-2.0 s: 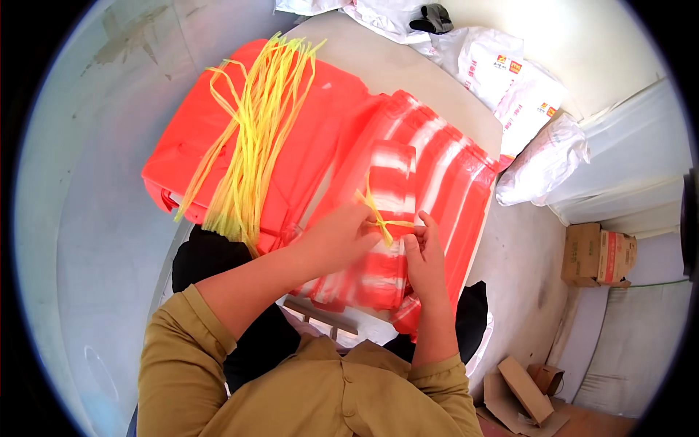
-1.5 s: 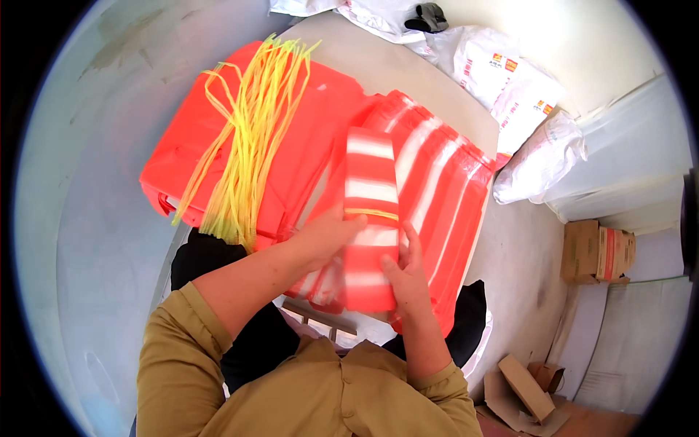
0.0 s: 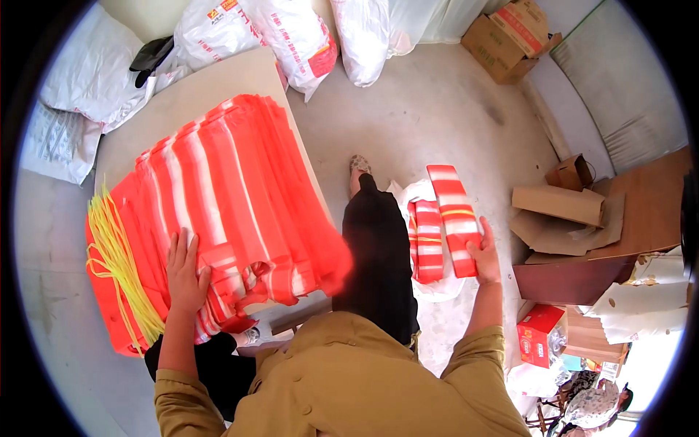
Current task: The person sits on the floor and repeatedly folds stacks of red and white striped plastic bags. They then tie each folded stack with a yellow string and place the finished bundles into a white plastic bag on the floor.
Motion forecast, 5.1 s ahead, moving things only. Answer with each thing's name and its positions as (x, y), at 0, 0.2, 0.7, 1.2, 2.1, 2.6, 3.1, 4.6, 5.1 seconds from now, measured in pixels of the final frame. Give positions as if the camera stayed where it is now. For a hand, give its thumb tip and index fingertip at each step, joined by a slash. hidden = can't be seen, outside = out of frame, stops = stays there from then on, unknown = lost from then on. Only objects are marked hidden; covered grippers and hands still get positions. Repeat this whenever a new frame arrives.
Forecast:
tied bundle of red and white striped bags: (457, 219) (429, 244) (422, 243) (425, 245) (429, 236) (427, 226) (419, 213) hidden hidden
stack of red and white striped bags: (213, 197) (213, 197) (213, 197) (213, 197) (213, 197) (213, 197) (213, 197) (196, 222) (186, 229)
left hand: (204, 266)/(194, 236) (203, 267)/(193, 237) (200, 267)/(189, 239) (202, 263)/(192, 235) (203, 267)/(190, 242) (205, 271)/(194, 243) (208, 267)/(198, 235) (181, 310)/(187, 310) (204, 306)/(197, 297)
right hand: (464, 244)/(475, 222) (430, 268)/(433, 258) (414, 266)/(417, 264) (412, 272)/(417, 267) (408, 242)/(409, 225) (413, 242)/(413, 230) (356, 189)/(355, 160) (251, 201)/(239, 177) (243, 282)/(234, 270)

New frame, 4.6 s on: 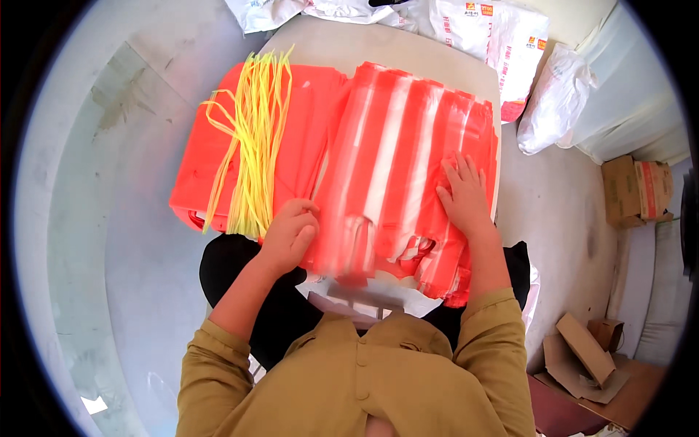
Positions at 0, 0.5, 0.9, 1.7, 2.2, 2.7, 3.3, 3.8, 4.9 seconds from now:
stack of red and white striped bags: (402, 169) (399, 168) (400, 167) (400, 168) (405, 160) (399, 165) (412, 166) (412, 161) (410, 156)
left hand: (317, 229)/(314, 230) (348, 243)/(349, 231) (383, 229)/(386, 213) (302, 168)/(317, 158) (320, 149)/(330, 144) (325, 231)/(306, 192) (376, 216)/(377, 180) (365, 230)/(379, 220) (372, 235)/(380, 226)
right hand: (441, 188)/(445, 161) (393, 248)/(396, 233) (405, 228)/(401, 212) (412, 211)/(408, 203) (419, 208)/(413, 202) (405, 223)/(403, 213) (390, 253)/(386, 246) (394, 245)/(389, 238) (406, 209)/(410, 206)

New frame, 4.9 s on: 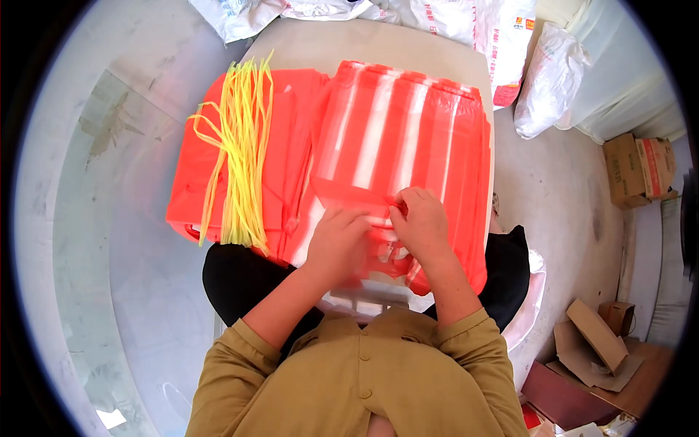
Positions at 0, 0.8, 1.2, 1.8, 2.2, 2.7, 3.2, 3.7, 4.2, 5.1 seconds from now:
left hand: (362, 237)/(369, 227) (367, 207)/(359, 207) (365, 205)/(360, 206) (365, 207)/(362, 206) (366, 204)/(361, 204) (365, 199)/(361, 200) (366, 198)/(361, 197) (373, 212)/(367, 211) (371, 244)/(376, 235) (372, 246)/(377, 238)
right hand: (395, 208)/(400, 204) (457, 234)/(466, 211) (462, 219)/(470, 198) (453, 269)/(465, 240) (468, 213)/(481, 193) (474, 213)/(480, 196) (478, 211)/(480, 194) (459, 267)/(461, 245) (443, 229)/(431, 227) (429, 221)/(425, 200)

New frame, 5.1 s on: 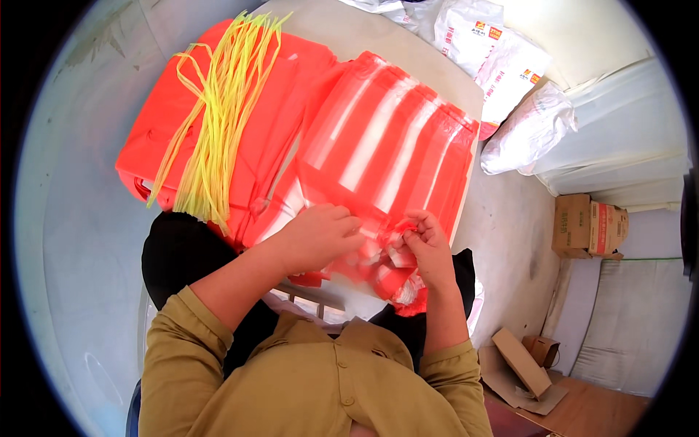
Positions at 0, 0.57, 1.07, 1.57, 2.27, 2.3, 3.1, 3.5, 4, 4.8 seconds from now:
stack of red and white striped bags: (384, 151) (385, 149) (385, 150) (388, 152) (387, 150) (387, 150) (387, 160) (379, 166) stops
left hand: (342, 247)/(349, 240) (341, 253)/(350, 243) (349, 239)/(356, 231) (354, 220)/(355, 214) (342, 219)/(358, 206) (341, 219)/(358, 206) (317, 201)/(316, 188) (309, 183)/(310, 176) (306, 177)/(300, 173) (299, 189)/(314, 174)
right hand: (403, 234)/(404, 213) (371, 221)/(371, 198) (371, 221)/(374, 197) (364, 254)/(365, 241) (378, 236)/(373, 214) (379, 235)/(373, 214) (405, 222)/(413, 226) (400, 195)/(405, 201) (420, 239)/(423, 220) (439, 240)/(433, 225)

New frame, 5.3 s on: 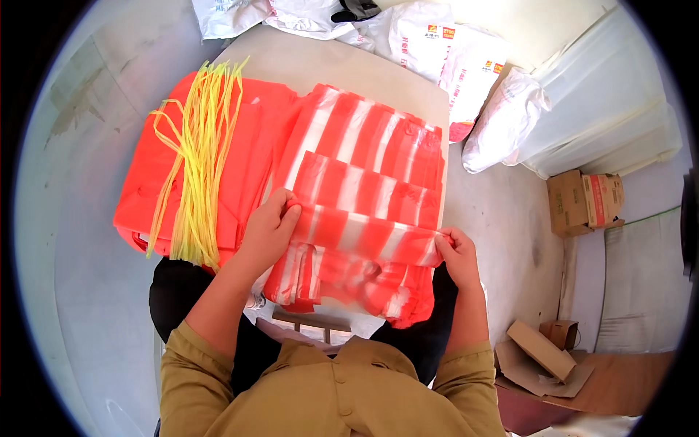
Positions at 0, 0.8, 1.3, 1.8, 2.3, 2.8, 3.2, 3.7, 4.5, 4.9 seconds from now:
stack of red and white striped bags: (366, 213) (365, 209) (367, 209) (370, 229) (361, 215) (354, 216) (367, 216) (350, 207) (345, 199) (346, 198)
left hand: (297, 209)/(295, 205) (300, 207)/(294, 182) (309, 234)/(325, 210) (305, 217)/(307, 201) (331, 235)/(346, 210) (324, 228)/(335, 207) (314, 230)/(321, 212) (325, 255)/(318, 202) (325, 244)/(345, 207) (322, 253)/(346, 228)
right hand: (438, 237)/(434, 237) (431, 227)/(436, 218) (421, 255)/(412, 233) (438, 244)/(430, 236) (369, 241)/(367, 206) (369, 243)/(361, 215) (451, 230)/(452, 208) (367, 219)/(377, 197) (378, 183)/(382, 169) (393, 145)/(379, 136)

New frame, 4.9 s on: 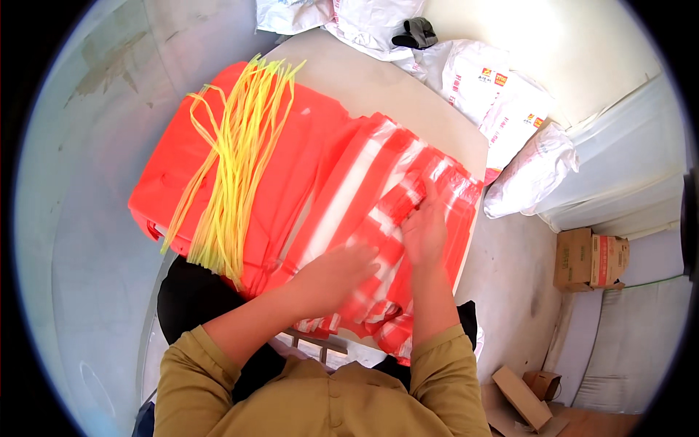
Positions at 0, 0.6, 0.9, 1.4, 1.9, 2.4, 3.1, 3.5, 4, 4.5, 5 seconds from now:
stack of red and white striped bags: (382, 235) (381, 241) (386, 243) (386, 252) (387, 251) (424, 279) (354, 237) (358, 241) (362, 238) (360, 241) (377, 263)
single yellow string: hidden hidden hidden hidden (256, 151) (323, 170) (316, 180) (315, 207) (398, 261) (404, 257) (407, 231)
left hand: (347, 284)/(376, 264) (350, 285)/(374, 263) (359, 321)/(384, 287) (296, 236)/(290, 224) (254, 210)/(246, 211) (345, 238)/(346, 241) (338, 250)/(335, 213) (343, 255)/(339, 212) (337, 255)/(332, 220) (344, 239)/(339, 220) (354, 262)/(361, 262)
right hand: (439, 192)/(424, 177) (391, 222)/(408, 196) (388, 246)/(425, 220) (378, 246)/(421, 217) (383, 243)/(430, 212) (437, 256)/(447, 235) (385, 252)/(402, 232) (420, 277)/(420, 273) (432, 267)/(417, 263) (427, 246)/(427, 230) (411, 247)/(409, 231)

